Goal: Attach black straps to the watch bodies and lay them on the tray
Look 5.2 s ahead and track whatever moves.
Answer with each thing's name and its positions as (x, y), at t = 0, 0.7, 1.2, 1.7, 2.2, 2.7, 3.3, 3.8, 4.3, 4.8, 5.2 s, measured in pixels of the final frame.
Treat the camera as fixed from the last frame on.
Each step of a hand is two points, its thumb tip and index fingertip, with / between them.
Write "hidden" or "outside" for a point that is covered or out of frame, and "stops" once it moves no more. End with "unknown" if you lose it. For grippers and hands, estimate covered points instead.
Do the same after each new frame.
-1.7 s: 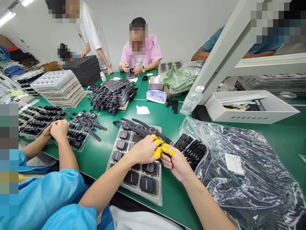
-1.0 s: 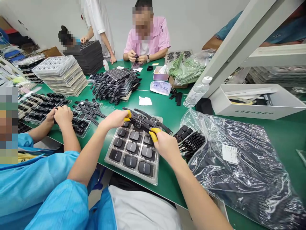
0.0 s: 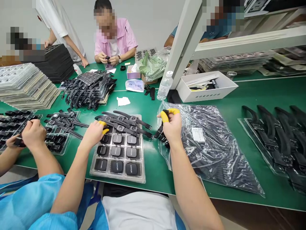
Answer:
black square watch body: (105, 127) (134, 130) (135, 129) (135, 132) (126, 125) (135, 129) (136, 127) (136, 131) (132, 124) (107, 129) (107, 129)
black watch strap: (166, 118) (141, 138) (141, 137) (142, 139) (140, 137) (140, 138) (141, 135) (140, 138) (139, 127) (115, 132) (114, 131)
left hand: (105, 130)/(105, 129) (130, 134)/(141, 125) (130, 132)/(139, 125) (134, 136)/(139, 128) (129, 124)/(128, 121) (133, 131)/(140, 124) (134, 131)/(141, 123) (135, 137)/(140, 130) (123, 127)/(130, 119) (100, 129)/(102, 130) (102, 124)/(100, 122)
right hand: (161, 113)/(165, 113) (134, 132)/(135, 135) (134, 130)/(136, 133) (135, 131)/(139, 136) (134, 129)/(138, 140) (133, 131)/(136, 135) (136, 128)/(140, 132) (135, 131)/(140, 134) (136, 131)/(137, 133) (163, 123)/(166, 120) (163, 124)/(168, 120)

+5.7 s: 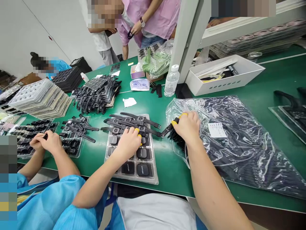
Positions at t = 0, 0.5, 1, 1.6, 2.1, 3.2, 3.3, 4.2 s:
black square watch body: (142, 140) (140, 138) (144, 130) (145, 130) (139, 128) (147, 131) stops
black watch strap: hidden (173, 124) (150, 139) (153, 139) (154, 141) (153, 138) (151, 138) (151, 134)
left hand: (140, 142)/(136, 141) (140, 138)/(139, 137) (138, 134)/(149, 124) (142, 133)/(147, 124) (142, 128)/(142, 125) (142, 134)/(152, 126) (142, 133)/(151, 125) (143, 134)/(148, 122)
right hand: (174, 121)/(178, 117) (169, 113)/(171, 113) (142, 133)/(144, 136) (145, 129)/(149, 132) (144, 128)/(146, 135) (142, 133)/(149, 138) (142, 132)/(150, 138) (149, 134)/(152, 139)

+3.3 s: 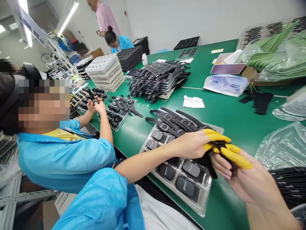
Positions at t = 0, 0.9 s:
left hand: (206, 143)/(231, 141) (213, 147)/(230, 135)
right hand: (219, 145)/(227, 157) (226, 152)/(226, 160)

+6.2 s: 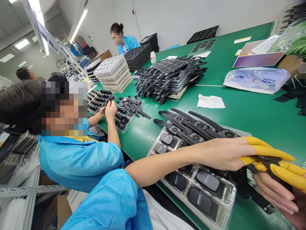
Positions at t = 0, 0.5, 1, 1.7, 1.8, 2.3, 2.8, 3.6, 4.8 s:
black square watch body: (267, 160) (271, 164) (276, 157) (210, 155) (221, 162) stops
black watch strap: (280, 179) (283, 178) (259, 193) (197, 147) (201, 147) (246, 182) stops
black square watch body: (166, 139) (166, 139) (166, 139) hidden hidden hidden (172, 129) (261, 155) (220, 121)
black watch strap: hidden hidden hidden hidden hidden hidden hidden (286, 183) (247, 150)
left hand: (249, 155)/(282, 163) (259, 166)/(277, 163) (243, 154)/(289, 147) (179, 136)/(179, 137) (175, 135)/(174, 134) (166, 138)/(166, 136) (175, 134)/(176, 130) (232, 152)/(288, 155) (226, 110)/(211, 111)

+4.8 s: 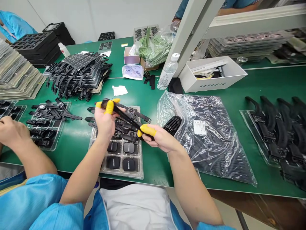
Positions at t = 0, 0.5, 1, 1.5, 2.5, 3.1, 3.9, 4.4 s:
black square watch body: (116, 110) (139, 122) (139, 122) (141, 125) (100, 135) stops
black watch strap: (132, 123) (145, 133) (143, 134) (144, 133) (111, 138) (111, 138) (110, 138) hidden
black square watch body: (129, 148) (129, 148) (129, 148) (129, 148) (129, 148) (129, 148) (130, 146) (140, 122)
black watch strap: hidden hidden hidden hidden hidden hidden (164, 125) (147, 133)
left hand: (114, 102)/(112, 103) (134, 125)/(147, 117) (132, 127)/(145, 117) (139, 127)/(147, 119) (92, 133)/(94, 135) (108, 138)/(109, 134) (128, 150)/(128, 151) (135, 126)/(145, 115)
right hand: (139, 126)/(141, 134) (139, 125)/(142, 129) (139, 125)/(143, 129) (141, 124)/(144, 127) (168, 118)/(174, 115) (170, 115)/(168, 110) (173, 108)/(162, 116) (141, 126)/(141, 129)

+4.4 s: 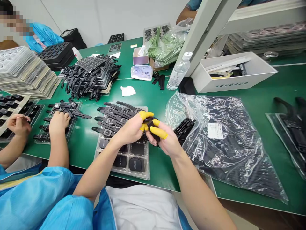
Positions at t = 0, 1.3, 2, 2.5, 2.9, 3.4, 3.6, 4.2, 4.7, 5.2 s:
black square watch body: (149, 122) (144, 121) (148, 122) (147, 120) (147, 121) (149, 122) (149, 126) (141, 127) (140, 149) (140, 149)
black watch strap: (155, 134) (159, 137) (155, 133) (156, 125) (153, 132) (154, 132) (153, 135) (154, 131) (153, 156) (154, 158)
left hand: (143, 126)/(154, 115) (149, 124)/(149, 118) (144, 126)/(155, 117) (143, 124)/(155, 116) (142, 124)/(155, 117) (145, 126)/(155, 116) (147, 128)/(154, 119) (132, 130)/(142, 122) (127, 139)/(128, 138) (119, 147)/(119, 147)
right hand: (150, 126)/(149, 129) (153, 121)/(150, 126) (148, 127)/(150, 130) (155, 121)/(157, 126) (149, 124)/(152, 129) (151, 123)/(153, 128) (149, 124)/(153, 129) (156, 139)/(155, 140) (161, 153)/(159, 152) (181, 122)/(188, 118)

